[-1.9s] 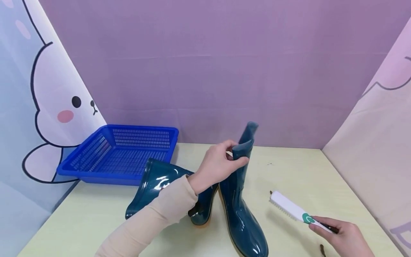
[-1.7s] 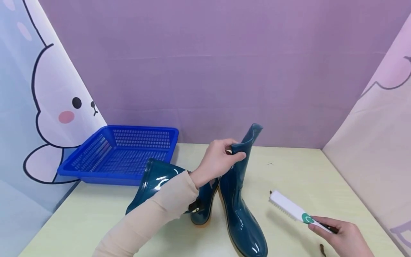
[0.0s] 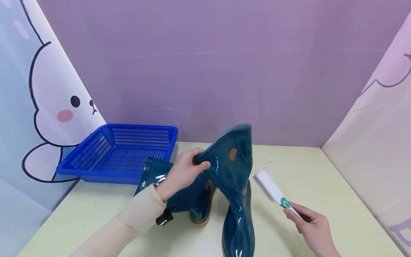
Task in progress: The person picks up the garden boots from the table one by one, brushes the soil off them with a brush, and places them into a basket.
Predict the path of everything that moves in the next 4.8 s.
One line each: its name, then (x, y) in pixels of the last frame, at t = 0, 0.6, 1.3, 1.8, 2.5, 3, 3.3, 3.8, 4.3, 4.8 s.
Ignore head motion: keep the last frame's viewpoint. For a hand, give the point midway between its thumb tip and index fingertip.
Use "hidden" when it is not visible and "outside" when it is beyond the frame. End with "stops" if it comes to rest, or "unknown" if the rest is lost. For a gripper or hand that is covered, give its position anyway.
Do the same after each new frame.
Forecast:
white and green scrub brush: (276, 194) (259, 197) (263, 203) (255, 191) (261, 201) (266, 203) (269, 197) (258, 192) (265, 203) (270, 202)
flat brown patch of soil: (232, 154) (222, 155) stops
left hand: (208, 161) (199, 167) stops
right hand: (285, 207) (268, 208) (273, 214) (266, 202) (272, 213) (277, 214) (279, 208) (269, 202) (274, 213) (280, 212)

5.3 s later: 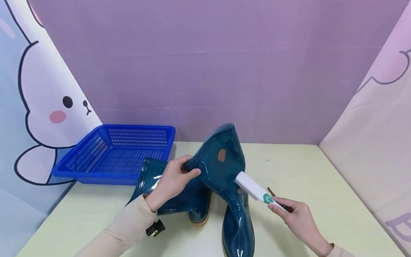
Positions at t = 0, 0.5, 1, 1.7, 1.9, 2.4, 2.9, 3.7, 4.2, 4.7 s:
white and green scrub brush: (258, 192) (263, 200) (265, 205) (271, 199) (264, 192) (261, 200) (264, 202) (271, 195) (258, 196) (264, 202)
right hand: (269, 203) (273, 210) (275, 215) (280, 210) (275, 203) (270, 210) (274, 213) (281, 205) (268, 205) (274, 212)

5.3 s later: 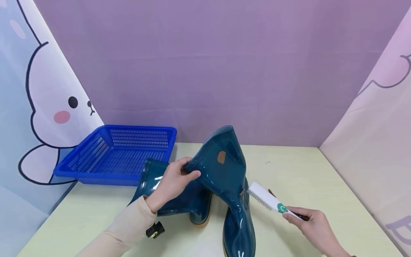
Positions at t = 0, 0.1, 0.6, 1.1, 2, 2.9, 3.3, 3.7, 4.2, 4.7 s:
white and green scrub brush: (272, 201) (271, 198) (264, 203) (268, 207) (258, 194) (267, 186) (245, 161) (242, 160) stops
small brown piece of soil: (242, 192) (242, 192) (239, 194) (241, 195) (319, 203) stops
left hand: (199, 168) (199, 168) (198, 169) (198, 168) (199, 168) (200, 168) (202, 167) (209, 155) (213, 148) (202, 153)
right hand: (282, 212) (281, 208) (275, 213) (278, 216) (270, 204) (277, 196) (255, 174) (250, 171) stops

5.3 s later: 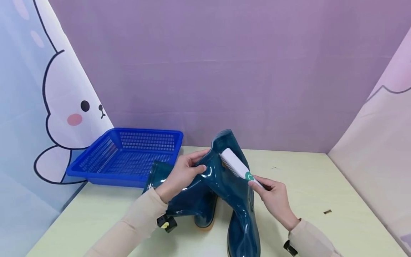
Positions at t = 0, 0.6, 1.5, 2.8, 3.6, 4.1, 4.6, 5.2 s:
white and green scrub brush: (241, 169) (250, 175) (247, 172) (251, 169) (251, 176) (254, 179) (254, 168) (249, 174)
flat brown patch of soil: (223, 163) (226, 162) (225, 164) (232, 164) (229, 164) (230, 163) (233, 163) (229, 166)
right hand: (249, 180) (259, 185) (255, 183) (260, 180) (260, 187) (264, 189) (263, 179) (258, 186)

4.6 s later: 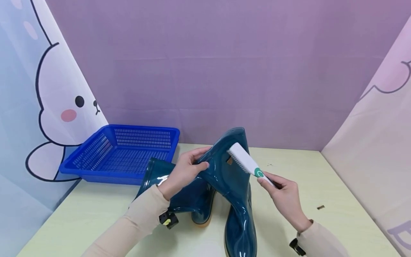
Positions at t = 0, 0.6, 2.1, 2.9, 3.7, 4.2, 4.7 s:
white and green scrub brush: (250, 165) (246, 172) (247, 175) (256, 179) (253, 182) (267, 196) (277, 200)
right hand: (259, 177) (254, 183) (256, 185) (265, 190) (262, 192) (276, 206) (286, 210)

